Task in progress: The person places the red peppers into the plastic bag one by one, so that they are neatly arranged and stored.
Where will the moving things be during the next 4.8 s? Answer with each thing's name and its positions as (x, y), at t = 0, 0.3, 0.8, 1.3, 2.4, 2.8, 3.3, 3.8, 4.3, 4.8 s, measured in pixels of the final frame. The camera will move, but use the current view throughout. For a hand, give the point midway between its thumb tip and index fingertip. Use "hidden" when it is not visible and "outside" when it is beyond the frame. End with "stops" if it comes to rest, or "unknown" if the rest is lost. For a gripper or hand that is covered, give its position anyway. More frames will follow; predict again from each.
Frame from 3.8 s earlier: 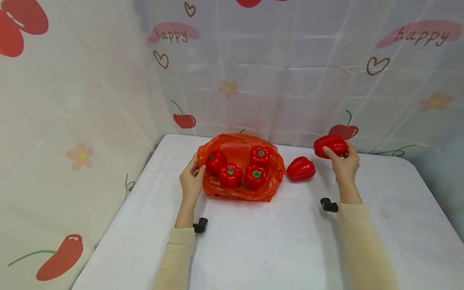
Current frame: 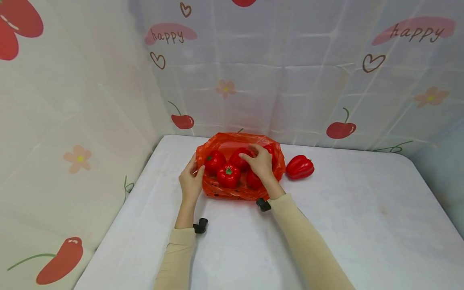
red bell pepper: (299, 168) (299, 168) (299, 168) (299, 168) (299, 168) (299, 168) (305, 156) (286, 134) (248, 141) (239, 149)
right hand: (246, 149) (247, 144) (266, 132) (297, 133) (304, 163) (305, 163) (312, 153) (290, 132) (251, 137) (241, 145)

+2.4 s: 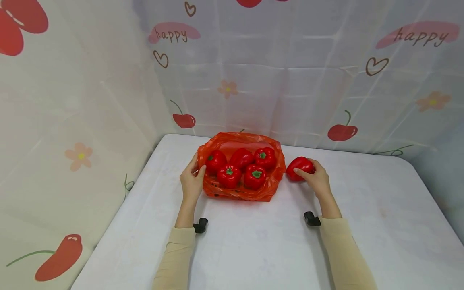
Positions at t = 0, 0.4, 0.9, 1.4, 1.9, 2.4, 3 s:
red bell pepper: (300, 169) (300, 169) (306, 158) (288, 136) (250, 141) (241, 149) (235, 150)
right hand: (305, 164) (306, 165) (313, 155) (292, 133) (252, 138) (242, 145) (238, 147)

